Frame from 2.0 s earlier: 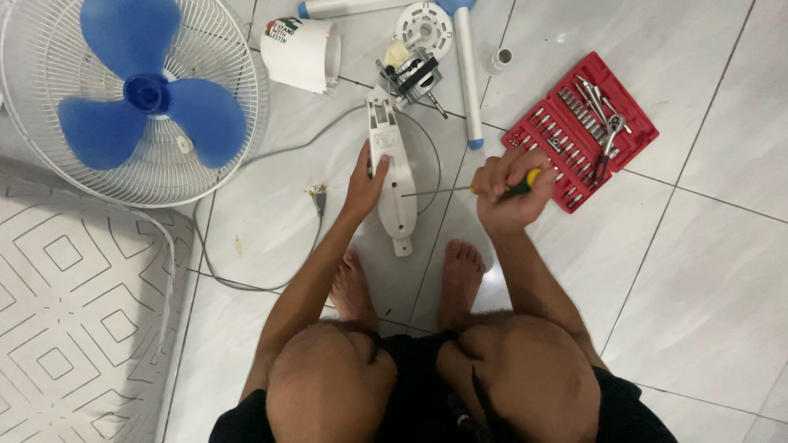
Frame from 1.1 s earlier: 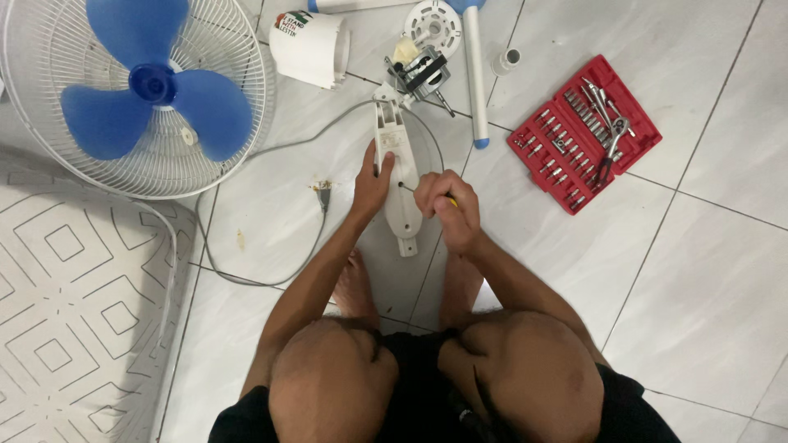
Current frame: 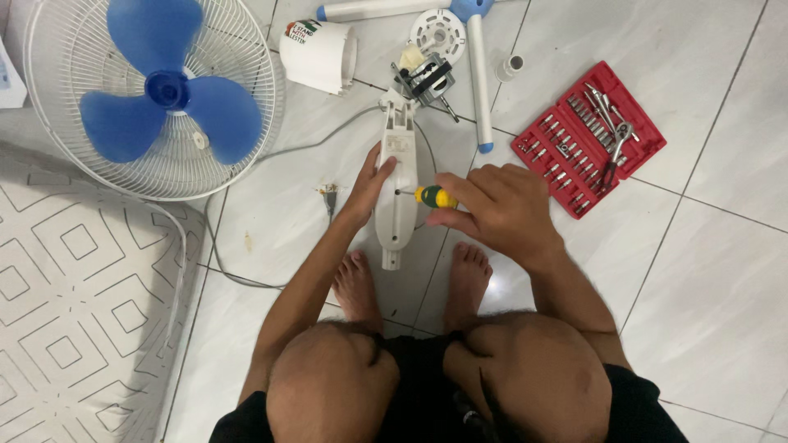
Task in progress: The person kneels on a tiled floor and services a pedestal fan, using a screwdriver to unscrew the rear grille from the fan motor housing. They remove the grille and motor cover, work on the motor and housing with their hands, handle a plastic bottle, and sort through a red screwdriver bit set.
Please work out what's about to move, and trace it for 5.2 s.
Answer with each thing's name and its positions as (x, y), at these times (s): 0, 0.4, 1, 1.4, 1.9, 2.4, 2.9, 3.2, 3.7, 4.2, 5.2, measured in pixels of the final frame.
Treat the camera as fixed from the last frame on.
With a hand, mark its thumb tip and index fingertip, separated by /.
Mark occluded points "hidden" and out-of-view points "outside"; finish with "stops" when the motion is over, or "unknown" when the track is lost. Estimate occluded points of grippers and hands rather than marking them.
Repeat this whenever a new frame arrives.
yellow and black screwdriver: (431, 196) (436, 198) (430, 186) (433, 182) (417, 192) (416, 191) (416, 190) hidden hidden hidden (425, 172)
right hand: (431, 212)/(443, 177) (445, 219)/(420, 201) (419, 189)/(408, 159) (415, 195)/(420, 143) (420, 209)/(390, 192) (425, 192)/(432, 184) (423, 205)/(407, 169) (415, 179)/(439, 170) (436, 201)/(417, 183) (411, 184)/(432, 175) (444, 195)/(419, 182)

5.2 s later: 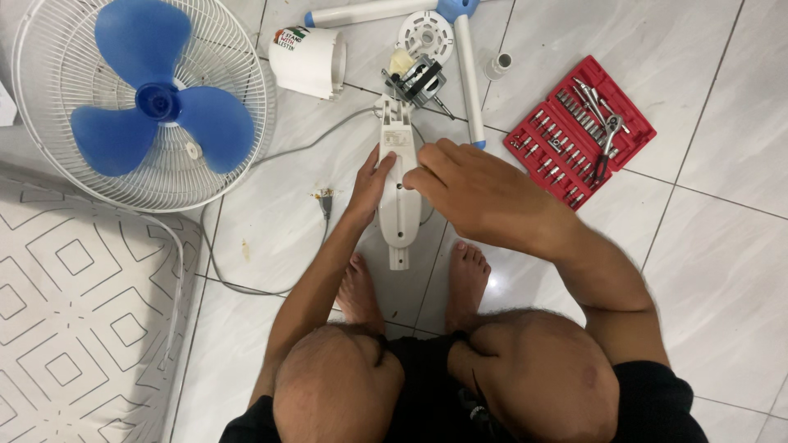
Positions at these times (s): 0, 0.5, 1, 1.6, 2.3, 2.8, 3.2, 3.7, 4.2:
yellow and black screwdriver: (419, 172) (426, 169) (417, 174) (426, 171) (416, 180) (411, 120) hidden hidden hidden
long white fan switch housing: (398, 182) (400, 182) (399, 183) (398, 185) (394, 167) (386, 132) stops
left hand: (391, 156)/(390, 142) (394, 155)/(391, 140) (393, 156)/(389, 141) (393, 158)/(396, 147) (387, 141)/(382, 125) (380, 105)/(361, 88) (377, 127)/(393, 91) (390, 138)/(396, 114) (395, 137)/(390, 111)
right hand: (439, 194)/(413, 183) (418, 174)/(421, 138) (406, 189)/(426, 162) (455, 193)/(416, 178) (422, 190)/(401, 171) (415, 135)/(401, 103) (378, 133)/(386, 107) (396, 135)/(386, 121) (382, 133)/(392, 111)

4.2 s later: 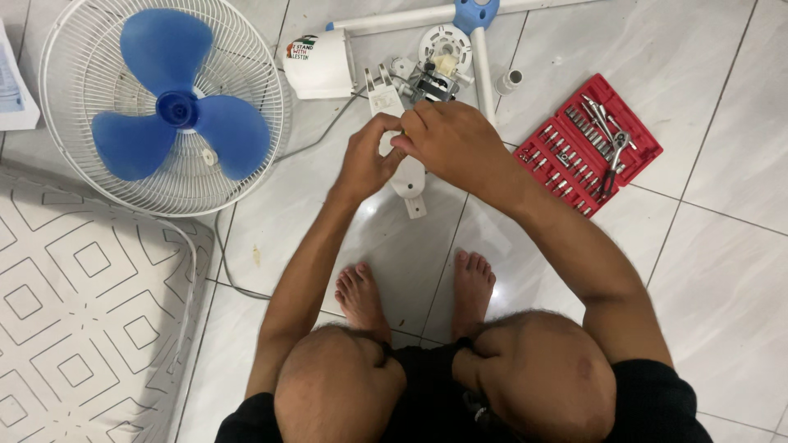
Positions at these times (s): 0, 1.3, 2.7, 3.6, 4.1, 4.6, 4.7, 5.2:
right hand: (397, 145)/(408, 125) (389, 145)/(408, 123) (409, 146)/(397, 124) (416, 148)/(389, 135) (406, 153)/(398, 135) (403, 156)/(396, 130) (398, 156)/(402, 124) (395, 153)/(403, 135)

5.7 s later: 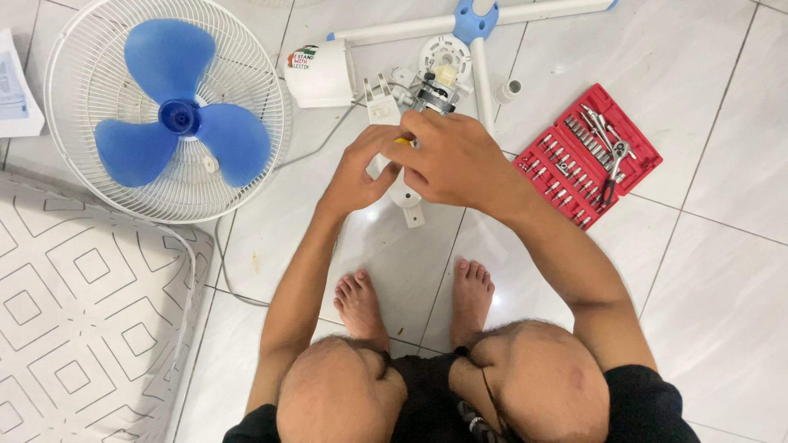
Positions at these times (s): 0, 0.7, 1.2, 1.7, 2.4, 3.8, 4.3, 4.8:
right hand: (400, 165)/(394, 148) (397, 163)/(392, 142) (399, 169)/(392, 140) (388, 169)/(395, 140) (403, 169)/(397, 140) (406, 160)/(401, 140) (405, 171)/(384, 136) (395, 162)/(399, 131)

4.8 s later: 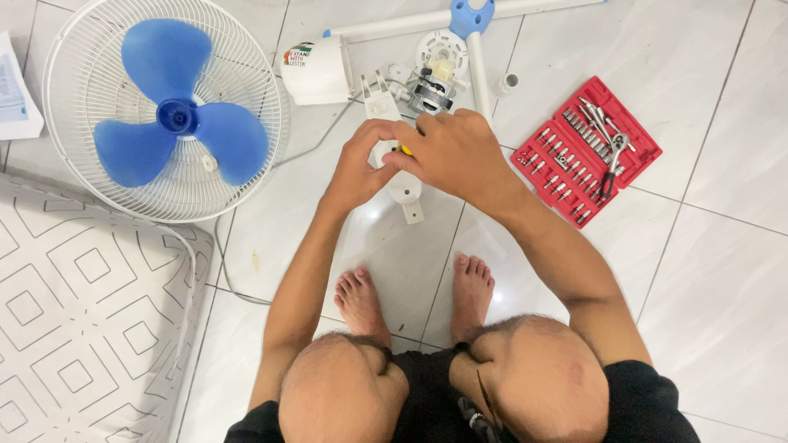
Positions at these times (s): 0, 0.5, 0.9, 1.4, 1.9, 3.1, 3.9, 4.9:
yellow and black screwdriver: (405, 149) (444, 160) (446, 176) (436, 188) (401, 177) (403, 190) (391, 179) hidden
long white fan switch housing: (392, 146) (392, 148) (391, 148) (392, 144) (384, 131) stops
left hand: (401, 161)/(400, 131) (387, 168)/(396, 145) (391, 173)/(364, 152) (397, 167)/(367, 138) (384, 155)/(360, 123) (383, 153)/(360, 119) (382, 163)/(361, 125) (387, 191)/(400, 163)
right hand: (391, 157)/(395, 126) (441, 148)/(461, 148) (444, 163)/(464, 165) (417, 176)/(444, 178) (399, 180)/(419, 172) (411, 213)/(397, 204) (393, 201)/(366, 177) (386, 187)/(359, 154)

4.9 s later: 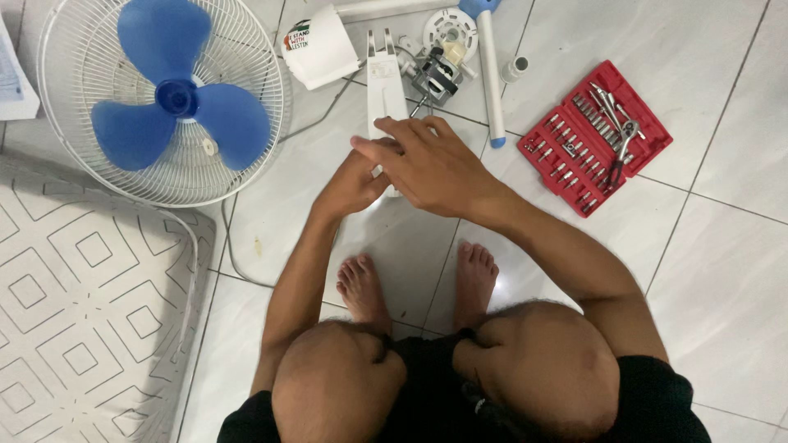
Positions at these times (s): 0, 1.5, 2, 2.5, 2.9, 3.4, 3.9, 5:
left hand: (391, 177)/(405, 148) (401, 185)/(389, 154) (403, 186)/(391, 155) (400, 188)/(396, 147) (401, 194)/(400, 151) (392, 188)/(399, 151) (391, 187)/(397, 153) (386, 191)/(397, 152)
right hand: (391, 173)/(363, 138) (388, 186)/(389, 157) (396, 187)/(402, 163) (397, 188)/(392, 161) (396, 189)/(392, 166) (403, 189)/(381, 166) (400, 190)/(380, 161) (401, 197)/(380, 174)

